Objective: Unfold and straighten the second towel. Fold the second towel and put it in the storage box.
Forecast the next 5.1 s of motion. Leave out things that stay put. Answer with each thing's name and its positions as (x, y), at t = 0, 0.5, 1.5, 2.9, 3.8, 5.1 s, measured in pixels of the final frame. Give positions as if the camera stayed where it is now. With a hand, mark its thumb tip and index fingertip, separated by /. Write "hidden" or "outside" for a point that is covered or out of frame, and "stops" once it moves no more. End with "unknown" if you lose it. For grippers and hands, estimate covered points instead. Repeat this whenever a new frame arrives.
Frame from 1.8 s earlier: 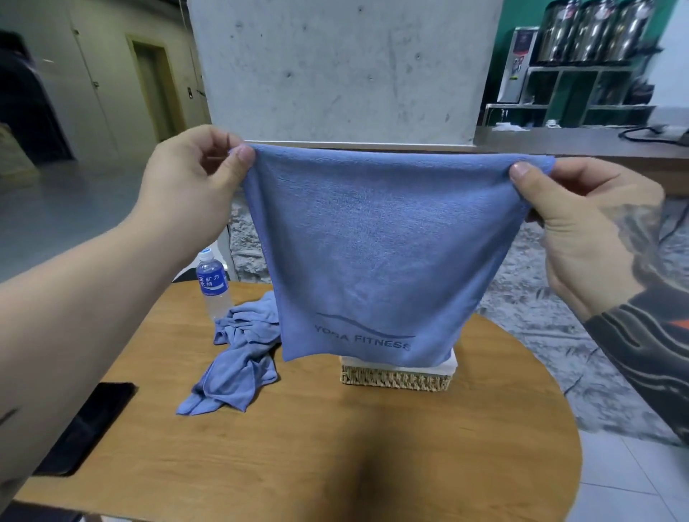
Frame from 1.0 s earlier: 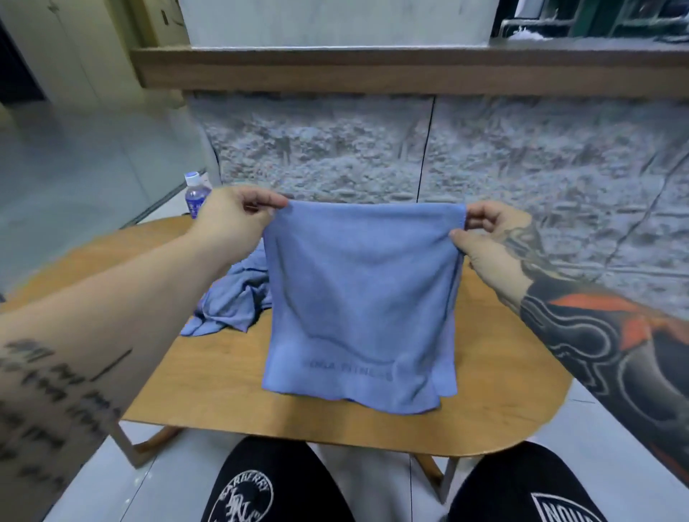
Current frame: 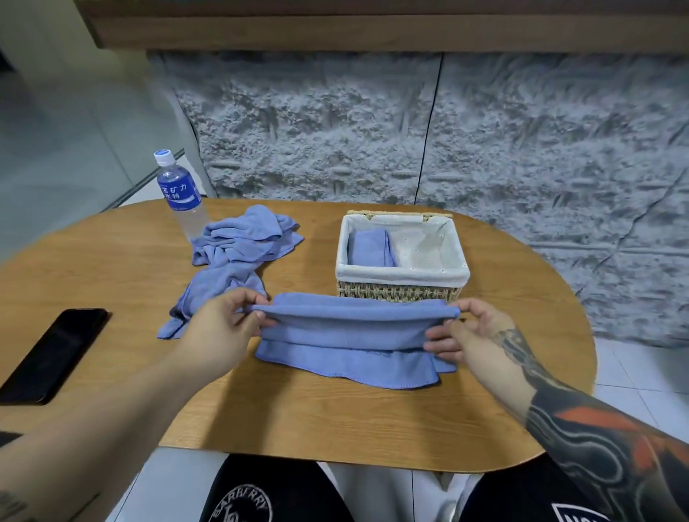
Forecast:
blue Yoga Fitness towel: (355, 336) (356, 333) (354, 329) (352, 323) (361, 328) (388, 276)
left hand: (257, 314)/(265, 314) (273, 319)/(281, 307) (429, 353)/(422, 358) (426, 346)/(419, 339) (371, 354)/(356, 364) (280, 201)/(261, 201)
right hand: (448, 318)/(443, 315) (442, 336)/(439, 319) (454, 368)/(451, 356) (437, 344)/(446, 338) (435, 323)/(445, 322) (522, 209)/(533, 218)

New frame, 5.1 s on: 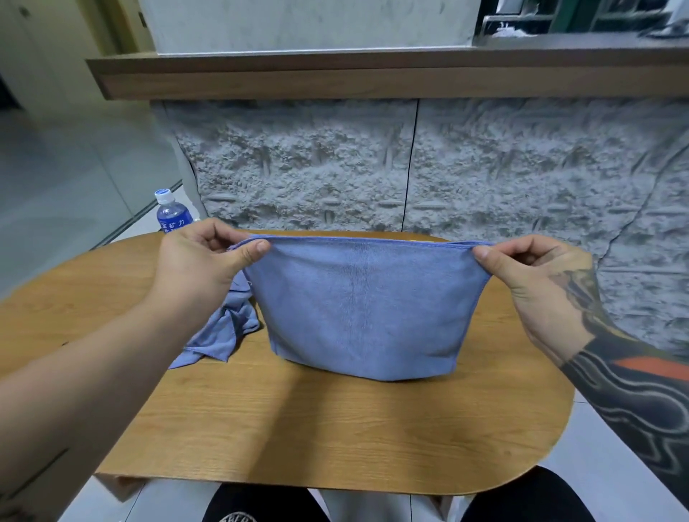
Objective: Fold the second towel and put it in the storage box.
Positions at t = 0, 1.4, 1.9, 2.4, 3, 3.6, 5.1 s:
blue Yoga Fitness towel: (366, 307) (366, 409) (370, 447) (364, 397) (365, 389) (366, 391) (361, 384)
left hand: (267, 241)/(251, 241) (247, 374)/(235, 376) (260, 404)/(251, 417) (279, 342)/(278, 358) (292, 335)/(282, 344) (301, 356)/(277, 364) (305, 392)/(324, 325)
right hand: (482, 244)/(493, 252) (510, 379)/(485, 360) (494, 433)/(472, 401) (434, 340)/(440, 334) (442, 338)/(438, 328) (418, 357)/(437, 359) (402, 369)/(392, 324)

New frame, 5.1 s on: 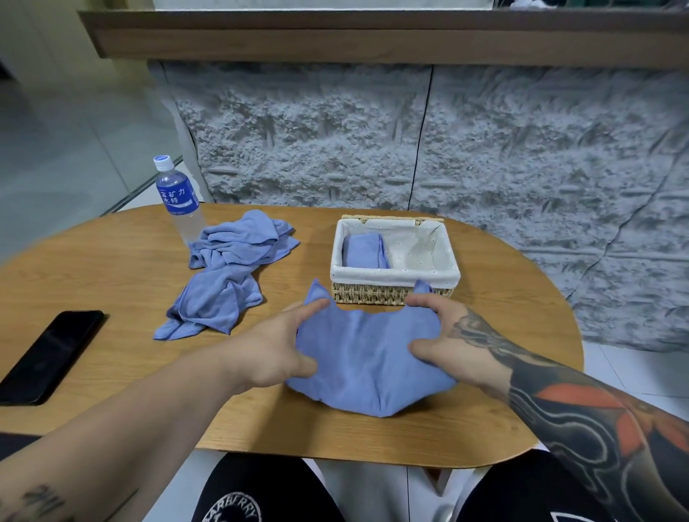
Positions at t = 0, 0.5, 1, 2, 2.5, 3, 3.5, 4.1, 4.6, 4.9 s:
blue Yoga Fitness towel: (368, 357) (354, 360) (331, 354) (326, 343) (352, 349) (362, 345) (373, 314) (387, 319) (387, 254) (384, 230)
left hand: (311, 364)/(330, 297) (333, 335)/(353, 289) (306, 337)/(307, 306) (315, 336)/(327, 330) (336, 328)/(347, 323) (353, 333)/(366, 328) (341, 314)/(355, 302) (349, 292)/(352, 321) (396, 290)/(397, 264) (335, 264)/(348, 251)

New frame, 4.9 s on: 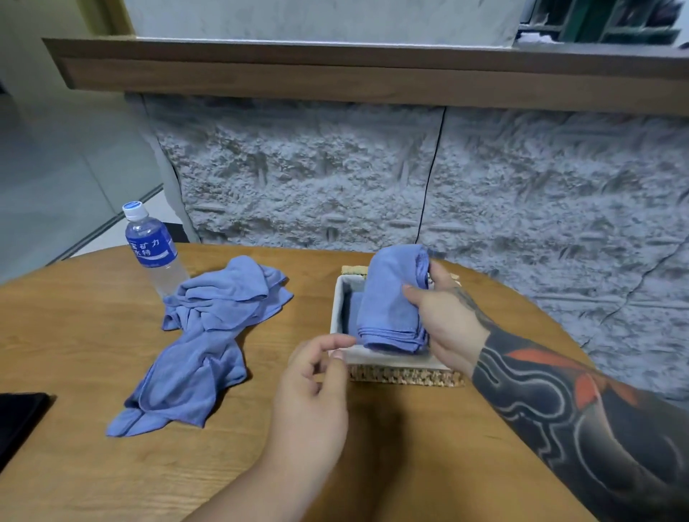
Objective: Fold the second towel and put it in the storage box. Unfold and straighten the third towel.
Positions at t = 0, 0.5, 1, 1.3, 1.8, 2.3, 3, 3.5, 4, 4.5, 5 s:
blue Yoga Fitness towel: (394, 299) (370, 313) (380, 327) (378, 331) (375, 332) (372, 335) (373, 319) (374, 313) (361, 308) stops
blue towel: (230, 293) (230, 293) (230, 293) (230, 293) (230, 293) (230, 293) (230, 293) (230, 293) (230, 293) (244, 290) (248, 290)
wicker storage box with white lining: (401, 334) (401, 334) (397, 334) (396, 337) (397, 336) (397, 337) (394, 326) (394, 326) (394, 318) stops
left hand: (336, 351)/(354, 339) (358, 297)/(362, 268) (375, 326)/(366, 284) (374, 332)/(359, 290) (374, 337)/(364, 297) (376, 342)/(372, 301) (368, 329)/(367, 286) (378, 344)/(367, 286) (357, 316)/(351, 287) (217, 303)/(213, 277) (222, 278)/(227, 280)
right hand: (403, 286)/(403, 257) (371, 305)/(371, 313) (373, 319)/(373, 322) (368, 294)/(383, 323) (376, 307)/(393, 323) (375, 293)/(374, 316) (374, 309)/(394, 330) (370, 344)/(400, 344) (385, 306)/(396, 307) (371, 360)/(377, 353) (357, 345)/(363, 333)

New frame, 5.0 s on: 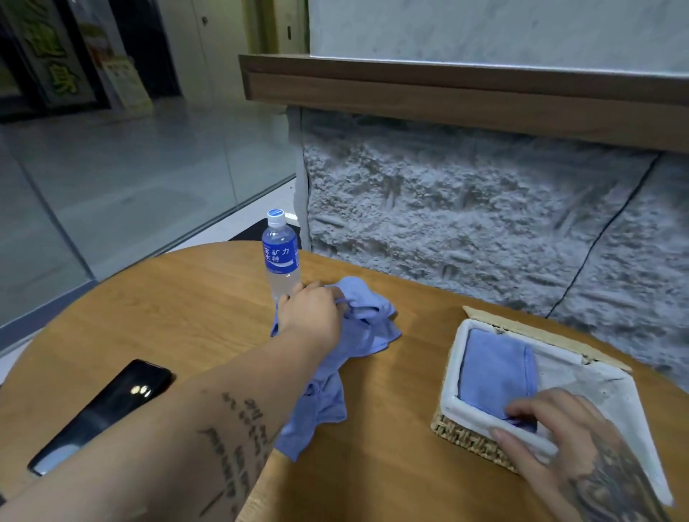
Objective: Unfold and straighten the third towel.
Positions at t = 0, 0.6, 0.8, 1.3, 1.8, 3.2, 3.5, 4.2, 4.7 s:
blue towel: (355, 315) (461, 368) (465, 409) (626, 493) outside hidden outside outside outside
left hand: (338, 300)/(341, 302) (500, 309)/(490, 332) (533, 308)/(529, 324) (582, 244)/(571, 282) (608, 253)/(632, 249) unknown
right hand: (494, 433)/(504, 421) (486, 359)/(481, 333) (547, 303)/(504, 326) outside outside unknown

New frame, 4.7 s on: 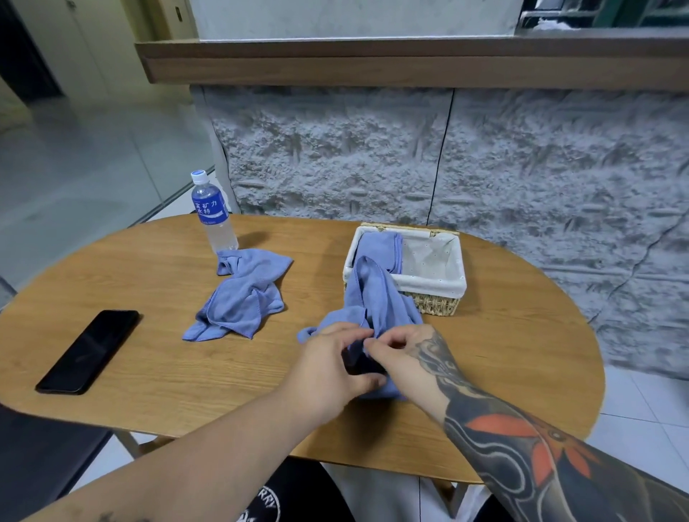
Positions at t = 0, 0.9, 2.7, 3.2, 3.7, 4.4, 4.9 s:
blue towel: (371, 314) (368, 332) (327, 337) (330, 314) (357, 284) (379, 276) (394, 290)
left hand: (384, 379)/(376, 334) (323, 309)/(334, 304) (263, 290)/(264, 289) (241, 259)/(248, 256) (257, 200)/(264, 195) (248, 190)/(262, 188) (259, 205)/(270, 193)
right hand: (369, 342)/(374, 358) (383, 378)/(398, 386) unknown

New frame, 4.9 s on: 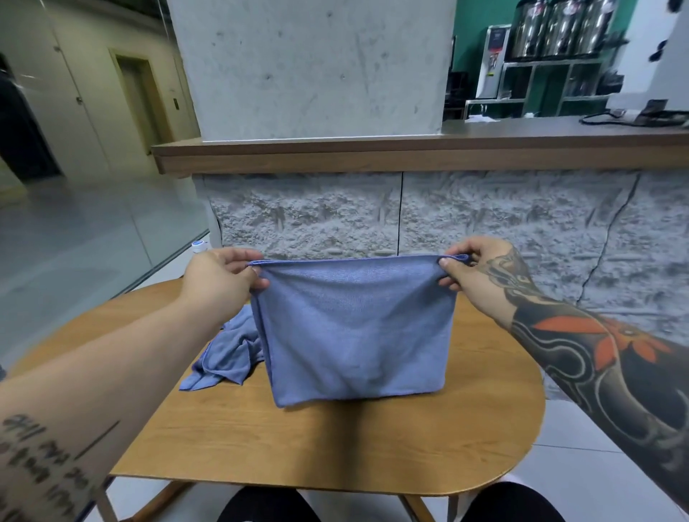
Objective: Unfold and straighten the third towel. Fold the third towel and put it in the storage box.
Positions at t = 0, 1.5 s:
blue towel: (355, 328) (347, 431)
left hand: (250, 269)/(258, 260) (295, 473)/(319, 481)

